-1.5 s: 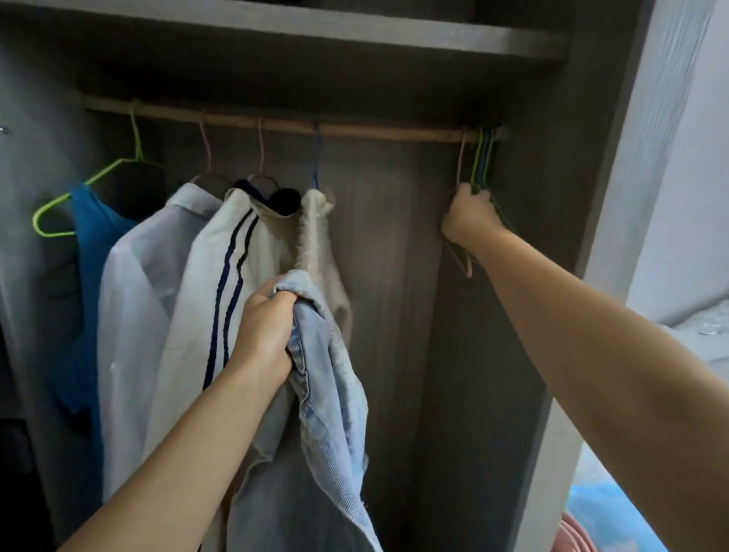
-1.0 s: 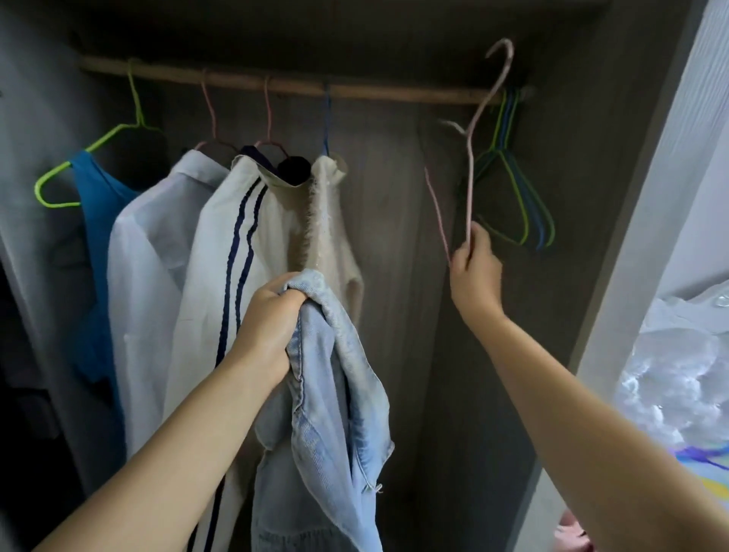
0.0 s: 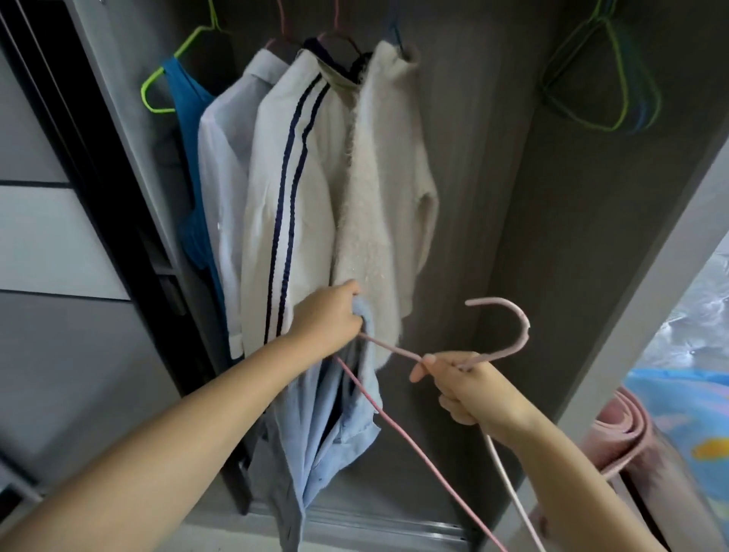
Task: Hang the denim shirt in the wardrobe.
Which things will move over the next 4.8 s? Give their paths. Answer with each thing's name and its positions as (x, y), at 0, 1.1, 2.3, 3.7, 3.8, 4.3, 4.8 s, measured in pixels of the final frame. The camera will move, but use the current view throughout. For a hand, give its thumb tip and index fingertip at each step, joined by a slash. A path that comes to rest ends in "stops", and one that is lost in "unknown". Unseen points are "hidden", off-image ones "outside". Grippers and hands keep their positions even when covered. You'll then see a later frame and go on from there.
light blue denim shirt: (322, 419) (338, 476) (371, 422) (647, 312) (628, 283) (489, 130) (466, 161)
pink hanger: (439, 404) (413, 411) (390, 320) (620, 149) (596, 114) outside (465, 7)
left hand: (348, 313)/(355, 307) (366, 360)/(351, 366) (324, 309)/(316, 311) (555, 208)/(523, 187) (539, 185)/(520, 172) (490, 88)/(470, 68) (456, 122)/(441, 102)
right hand: (429, 354)/(414, 379) (408, 431)/(389, 420) (410, 406)/(439, 333) outside (659, 167)/(642, 192) (502, 16)/(490, 32) (462, 60)/(450, 79)

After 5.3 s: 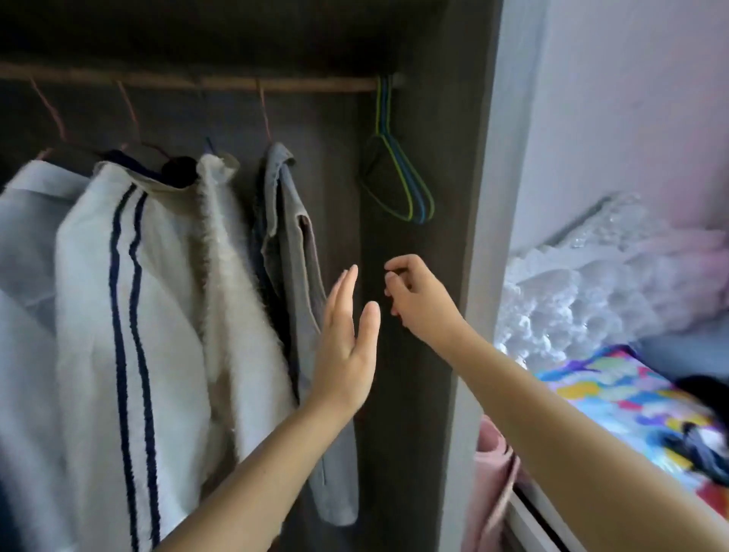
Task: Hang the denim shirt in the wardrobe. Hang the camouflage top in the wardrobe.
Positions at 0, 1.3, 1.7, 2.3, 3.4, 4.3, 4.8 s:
left hand: (372, 295)/(357, 260) outside unknown

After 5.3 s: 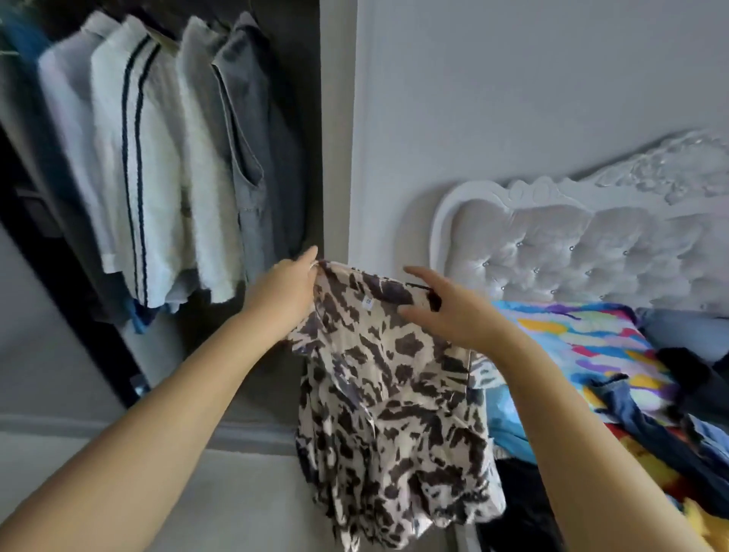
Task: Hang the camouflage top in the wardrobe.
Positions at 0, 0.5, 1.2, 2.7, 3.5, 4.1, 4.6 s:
camouflage top: (393, 404) (263, 316) (166, 181) (156, 310) (274, 338) (296, 373) (264, 372)
lime green hanger: hidden (340, 37) (340, 37) (262, 197) (286, 285) (296, 305) (293, 305)
left hand: (313, 260)/(315, 239) (194, 191)/(210, 207) (169, 53)/(172, 64) (189, 201)/(185, 213) (167, 250)/(170, 265) (277, 277)/(286, 269) (247, 275)/(243, 278)
right hand: (407, 303)/(400, 271) (308, 238)/(297, 240) (263, 65)/(280, 45) (275, 211)/(254, 227) (276, 266)/(295, 292) (284, 275)/(302, 303) (348, 352)/(366, 353)

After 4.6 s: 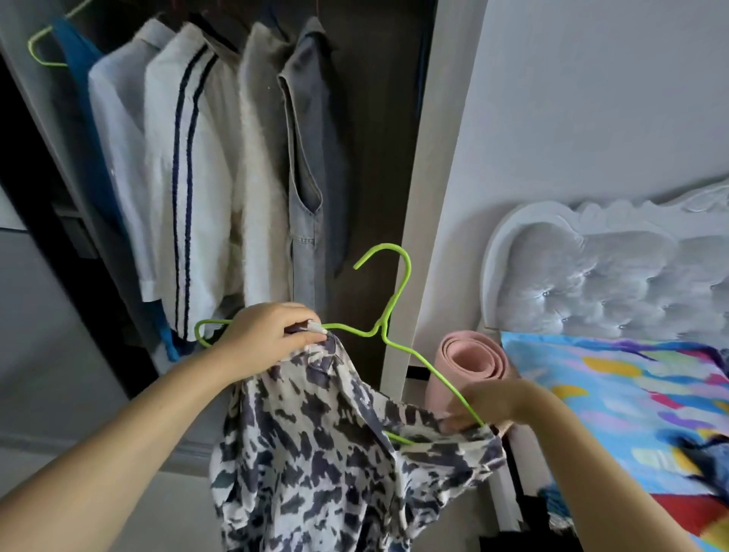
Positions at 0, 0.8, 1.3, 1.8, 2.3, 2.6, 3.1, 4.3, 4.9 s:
camouflage top: (336, 450) (366, 398) (385, 362) (394, 371) (380, 393) (369, 380) (348, 360) (412, 256) (358, 130)
lime green hanger: (370, 364) (350, 307) (391, 219) (410, 247) (386, 279) (396, 268) (375, 235) (382, 120) outside
left hand: (323, 333)/(319, 336) (301, 304)/(301, 295) (293, 281)/(288, 292) (249, 262)/(254, 252) (343, 275)/(320, 301) (351, 264)/(321, 289) (328, 205)/(307, 229) (363, 134)/(376, 109) (347, 69)/(362, 72)
right hand: (440, 429)/(463, 432) (446, 310)/(432, 271) (478, 228)/(473, 238) (501, 243)/(498, 252) (471, 280)/(496, 290) (451, 292)/(465, 308) (449, 248)/(443, 242) (449, 142)/(440, 165) (361, 11)/(345, 25)

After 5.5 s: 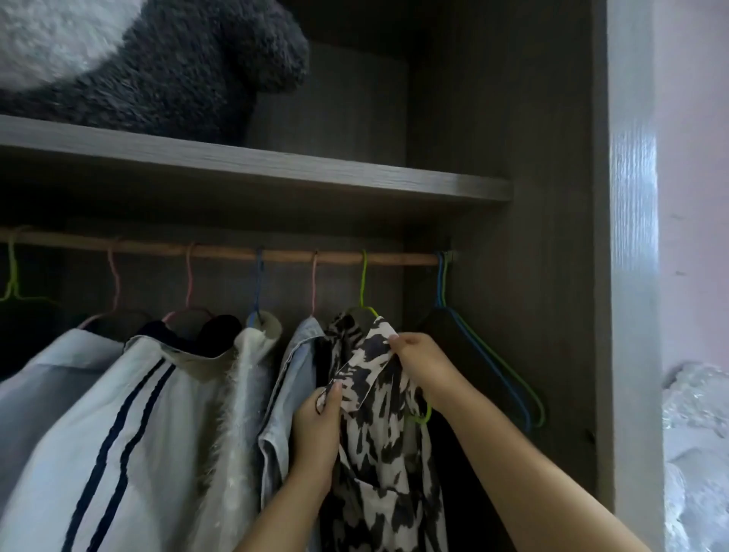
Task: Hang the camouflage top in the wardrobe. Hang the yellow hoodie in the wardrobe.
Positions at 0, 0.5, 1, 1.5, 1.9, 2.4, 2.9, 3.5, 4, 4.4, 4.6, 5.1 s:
camouflage top: (382, 438) (362, 546) stops
left hand: (338, 378)/(354, 393) (361, 416)/(364, 408) outside unknown
right hand: (390, 336)/(374, 355) (431, 417)/(430, 395) outside unknown

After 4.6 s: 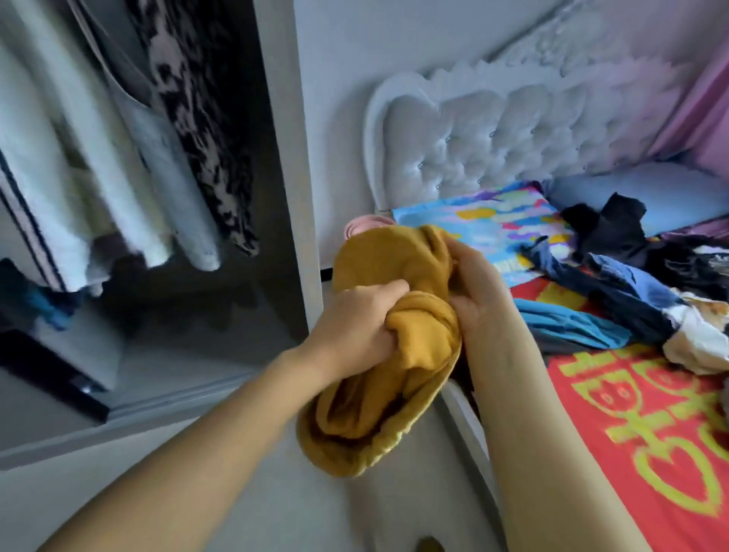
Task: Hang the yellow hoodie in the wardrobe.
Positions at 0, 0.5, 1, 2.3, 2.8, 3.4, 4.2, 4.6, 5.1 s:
yellow hoodie: (387, 341) (254, 372) (246, 376) (222, 152) (200, 108) (192, 157) (171, 256) (162, 236) (213, 256)
blue hanger: outside outside outside outside outside (205, 2) (153, 24) (142, 92) (182, 169)
left hand: (419, 316)/(414, 319) (216, 270)/(223, 277) (137, 311)/(127, 294) (117, 25)/(150, 42) outside (109, 25)/(129, 37) (91, 117)/(116, 124) (43, 51)/(61, 57) (15, 131)/(25, 128)
right hand: (424, 238)/(404, 239) (263, 390)/(295, 321) (307, 289)/(301, 296) (209, 53)/(213, 59) outside (221, 6)/(223, 12) (216, 19)/(205, 79) (186, 84)/(196, 150) (180, 160)/(216, 199)

